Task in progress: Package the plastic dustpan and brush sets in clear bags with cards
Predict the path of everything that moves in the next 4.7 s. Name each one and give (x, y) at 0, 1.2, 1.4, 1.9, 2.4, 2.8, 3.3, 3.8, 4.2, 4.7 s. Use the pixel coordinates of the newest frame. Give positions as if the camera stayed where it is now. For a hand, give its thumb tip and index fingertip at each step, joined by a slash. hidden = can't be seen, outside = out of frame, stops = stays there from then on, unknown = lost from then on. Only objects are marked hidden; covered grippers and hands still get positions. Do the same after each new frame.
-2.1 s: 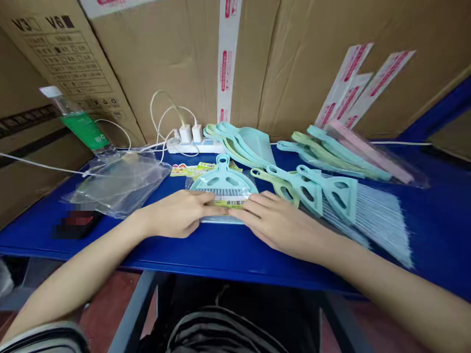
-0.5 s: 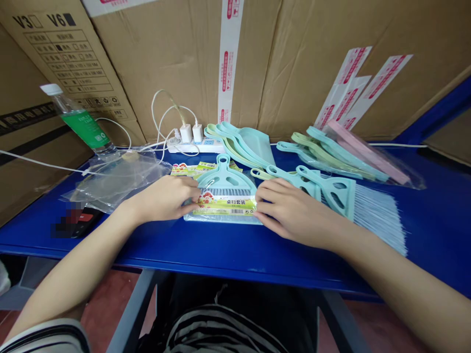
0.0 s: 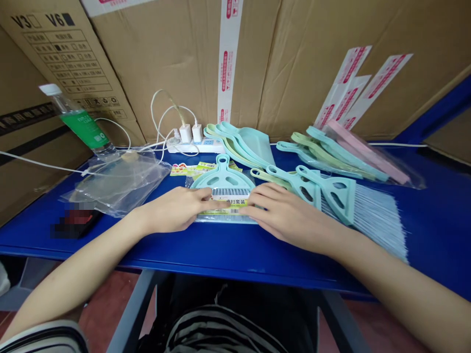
left hand: (194, 208)/(228, 206) (192, 209)/(215, 213) (193, 208)/(210, 215) (192, 207)/(201, 216) stops
right hand: (252, 212)/(243, 217) (247, 218)/(243, 221) (247, 218)/(244, 221) (248, 219)/(247, 223) (250, 220)/(251, 224) (251, 220)/(252, 225) (251, 221)/(250, 224) (251, 223)/(246, 221) (253, 225)/(244, 220) (254, 226)/(244, 220)

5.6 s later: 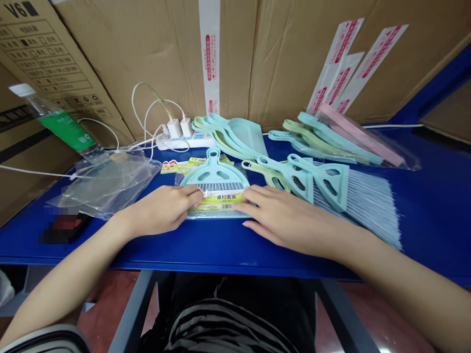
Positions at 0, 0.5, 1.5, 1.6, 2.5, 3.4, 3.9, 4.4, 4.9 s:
bagged blue dustpan and brush set: (215, 185) (214, 186) (215, 186) (215, 186) (214, 186) (213, 188) (223, 171) (241, 142) outside
left hand: (182, 205)/(192, 211) (199, 209)/(192, 212) (199, 210)/(191, 213) (198, 210)/(191, 213) (198, 210)/(191, 213) (186, 192)/(193, 166) (193, 177)/(200, 169) (215, 225)/(239, 197) (245, 218)/(264, 200)
right hand: (243, 219)/(236, 214) (242, 217)/(235, 216) (243, 217)/(236, 216) (243, 217)/(235, 215) (244, 213)/(233, 211) (251, 191)/(232, 174) (259, 154)/(252, 133) (265, 158)/(260, 143) outside

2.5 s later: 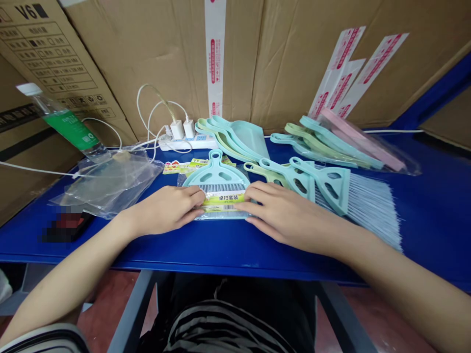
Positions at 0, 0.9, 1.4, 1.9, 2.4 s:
bagged blue dustpan and brush set: (216, 187) (215, 189) (225, 172) (244, 145) outside
left hand: (201, 210)/(193, 213) (189, 193)/(195, 167) (197, 178)/(203, 170) (218, 226)/(242, 198) (248, 219)/(266, 202)
right hand: (246, 214)/(235, 212) (253, 193)/(235, 175) (262, 157)/(255, 136) (268, 160)/(264, 145) outside

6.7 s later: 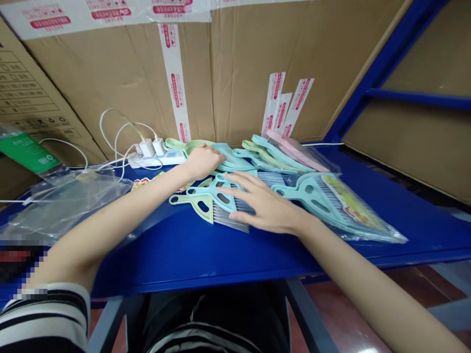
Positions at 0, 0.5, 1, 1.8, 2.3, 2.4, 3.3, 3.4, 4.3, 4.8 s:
light blue dustpan: (227, 155) (220, 153) (151, 192) (167, 240) (173, 237) (172, 237) (172, 237) (172, 237) (172, 237) (166, 246)
light blue hand brush: (258, 181) (260, 187) (260, 187) (260, 187) (260, 187) (260, 189) (226, 193) (191, 229) (153, 242) (152, 238)
left hand: (218, 160)/(218, 163) (202, 155)/(204, 161) (104, 218)/(126, 221) (113, 270)/(140, 268) (132, 252)/(144, 251) (135, 223)/(142, 221) (134, 213)/(125, 227) (135, 210)/(130, 227) (134, 201)/(121, 226) (140, 234)/(141, 228)
right hand: (227, 215)/(216, 192) (221, 221)/(209, 202) (214, 221)/(204, 203) (197, 210)/(193, 198) (202, 196)/(194, 187) (218, 181)/(213, 172) (206, 174)/(207, 171) (167, 203)/(167, 198) (124, 238)/(128, 223) (264, 201)/(265, 183)

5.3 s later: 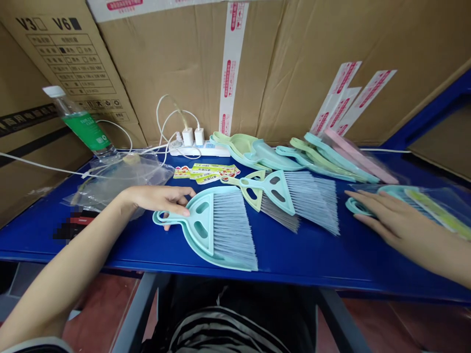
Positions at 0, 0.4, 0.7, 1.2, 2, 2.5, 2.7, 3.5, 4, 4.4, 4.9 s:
bagged blue dustpan and brush set: (419, 211) (398, 215) stops
light blue dustpan: (215, 232) (215, 233) (215, 234) (213, 236) (224, 233) (216, 236) stops
yellow-green label card: hidden hidden hidden hidden (188, 173) (193, 175) (195, 177) (224, 193) (218, 211) (230, 223) (243, 221)
left hand: (194, 218)/(193, 211) (193, 219)/(194, 211) (197, 215)/(196, 210) (196, 222)/(197, 210) (207, 219)/(206, 207) (197, 182)/(197, 184) (196, 187)/(206, 183) (214, 209)/(216, 221) (216, 215)/(211, 233) (214, 194)/(209, 201) (205, 186)/(208, 191)
right hand: (349, 206)/(339, 193) (269, 203)/(259, 181) (242, 195)/(236, 174) (252, 194)/(243, 181) (246, 196)/(235, 175) (218, 250)/(202, 213) (213, 251)/(197, 215) (234, 189)/(225, 168) (230, 211)/(217, 208) (234, 225)/(214, 185) (246, 229)/(227, 219)

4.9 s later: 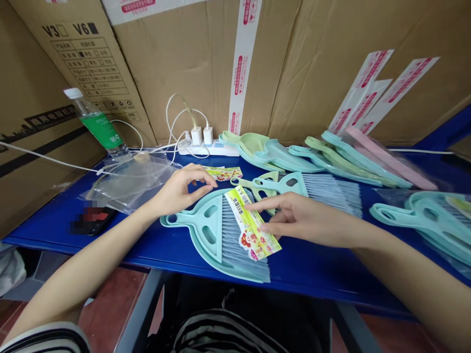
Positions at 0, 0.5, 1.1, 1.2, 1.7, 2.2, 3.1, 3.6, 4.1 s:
light blue dustpan: (223, 237) (223, 237) (223, 237) (223, 237) (223, 237) (223, 237) (220, 240) (219, 224) (228, 212)
light blue hand brush: (222, 227) (222, 227) (222, 227) (222, 227) (222, 227) (222, 227) (220, 229) (219, 217) (226, 207)
yellow-green label card: (252, 224) (249, 227) (243, 227) (245, 227) (247, 221) (245, 226) (241, 233) (241, 222) (249, 211)
left hand: (213, 185)/(216, 190) (213, 189)/(216, 196) (214, 192)/(216, 200) (214, 193)/(216, 200) (213, 192)/(215, 200) (213, 193)/(215, 200) (211, 201)/(206, 208) (208, 189)/(209, 195) (215, 186)/(220, 190)
right hand: (254, 232)/(234, 220) (261, 250)/(235, 207) (263, 253)/(235, 210) (263, 250)/(236, 210) (260, 234)/(233, 212) (259, 234)/(239, 227) (242, 238)/(230, 203) (245, 226)/(231, 217) (254, 197)/(240, 177)

